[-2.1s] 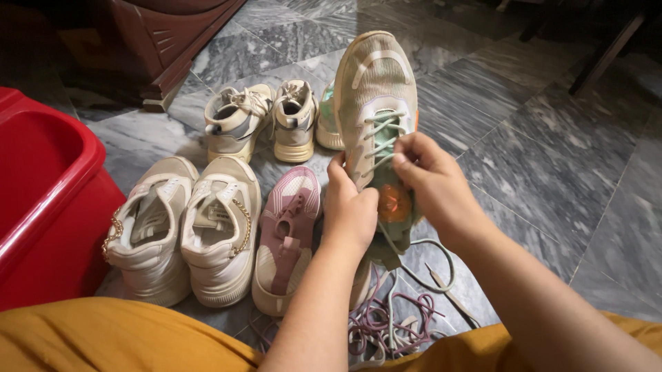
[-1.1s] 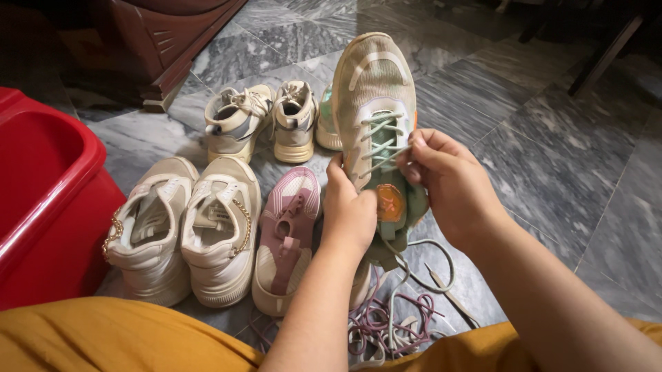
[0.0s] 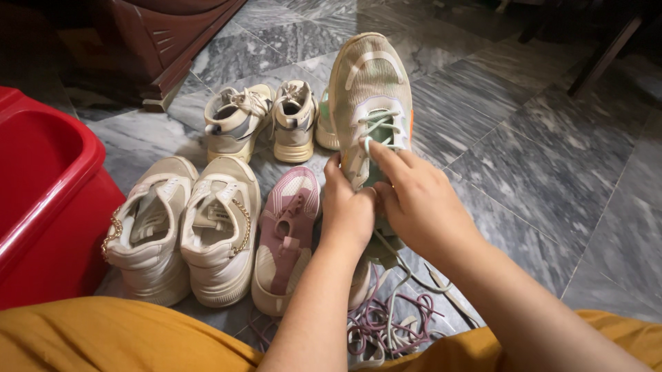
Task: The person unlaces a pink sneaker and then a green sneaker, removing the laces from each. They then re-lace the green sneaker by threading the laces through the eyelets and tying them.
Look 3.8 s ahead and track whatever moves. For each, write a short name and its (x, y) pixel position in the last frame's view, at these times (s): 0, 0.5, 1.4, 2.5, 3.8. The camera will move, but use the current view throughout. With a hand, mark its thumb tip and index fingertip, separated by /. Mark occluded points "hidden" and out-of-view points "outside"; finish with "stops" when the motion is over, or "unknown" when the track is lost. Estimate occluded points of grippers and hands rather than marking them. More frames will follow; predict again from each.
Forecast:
beige and green sneaker: (374, 139) (385, 139) (367, 141) (375, 141) (388, 139)
mint green shoelace: (379, 141) (390, 148) (383, 158) (389, 155) (393, 147)
right hand: (382, 188)/(373, 146) (391, 171)/(396, 160) (457, 150)/(458, 157) (429, 133)/(426, 137) (406, 155)/(410, 146)

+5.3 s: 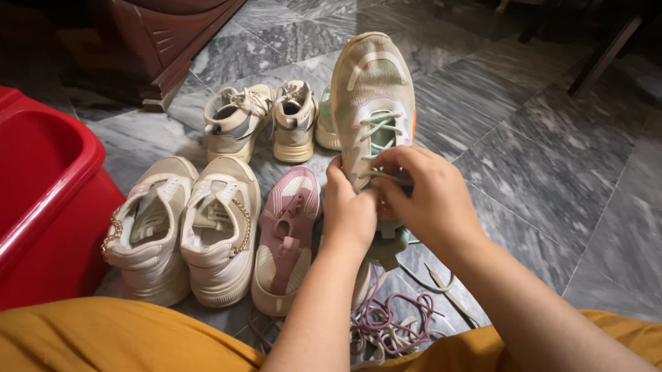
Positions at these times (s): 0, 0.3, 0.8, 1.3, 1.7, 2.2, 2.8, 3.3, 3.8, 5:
beige and green sneaker: (376, 139) (384, 139) (385, 139) (390, 139) (393, 139) (392, 136) (414, 139) (424, 142) (396, 141) (383, 142)
mint green shoelace: (382, 147) (388, 144) (396, 153) (401, 157) (403, 154) (397, 149) (403, 165) (414, 155) (408, 165) (390, 152)
left hand: (370, 189)/(346, 154) (372, 192)/(347, 155) (374, 191)/(344, 149) (380, 192)/(352, 124) (375, 194)/(353, 125) (370, 191)/(362, 175) (384, 186)/(374, 181) (386, 181)/(381, 178) (363, 185)/(356, 177) (372, 180)/(383, 157)
right hand: (380, 184)/(379, 163) (390, 171)/(392, 167) (426, 140)/(414, 152) (444, 143)/(429, 149) (443, 133)/(424, 138) (391, 170)/(389, 148) (398, 176)/(392, 162) (417, 152)/(410, 153) (464, 147)/(478, 129) (414, 194)/(424, 181)

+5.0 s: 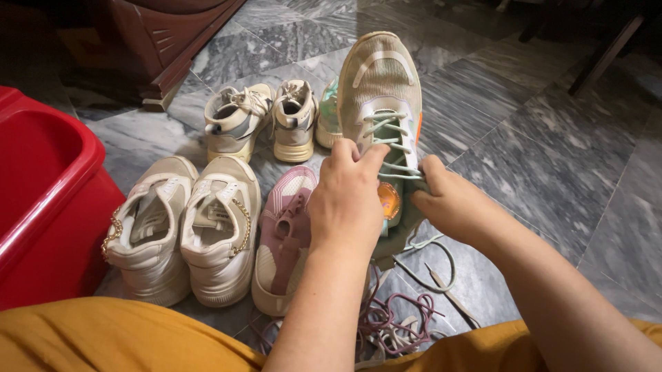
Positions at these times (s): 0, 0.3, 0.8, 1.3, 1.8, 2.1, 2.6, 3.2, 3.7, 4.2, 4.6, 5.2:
mint green shoelace: (391, 152) (394, 149) (390, 145) (375, 152) (347, 157) (351, 156) (386, 145) (379, 145) (380, 145) (375, 143) (383, 141) (381, 141)
left hand: (373, 180)/(383, 157) (396, 165)/(386, 160) (393, 184)/(405, 155) (325, 118)/(326, 128) (160, 133)/(175, 130) (234, 93)/(198, 61) (365, 154)/(364, 122) (361, 147)/(356, 147) (365, 141)/(356, 133) (362, 140)/(348, 143) (374, 154)/(358, 134) (365, 150)/(354, 148)

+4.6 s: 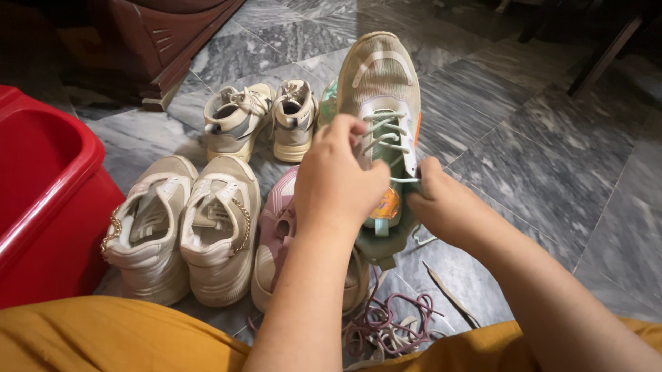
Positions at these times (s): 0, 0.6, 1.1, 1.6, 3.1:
mint green shoelace: (384, 142) (382, 141) (376, 143) (375, 151) (370, 160)
left hand: (375, 154)/(359, 134) (366, 150)/(355, 149) (364, 141)/(334, 125) (352, 137)/(342, 141) (361, 150)/(353, 147)

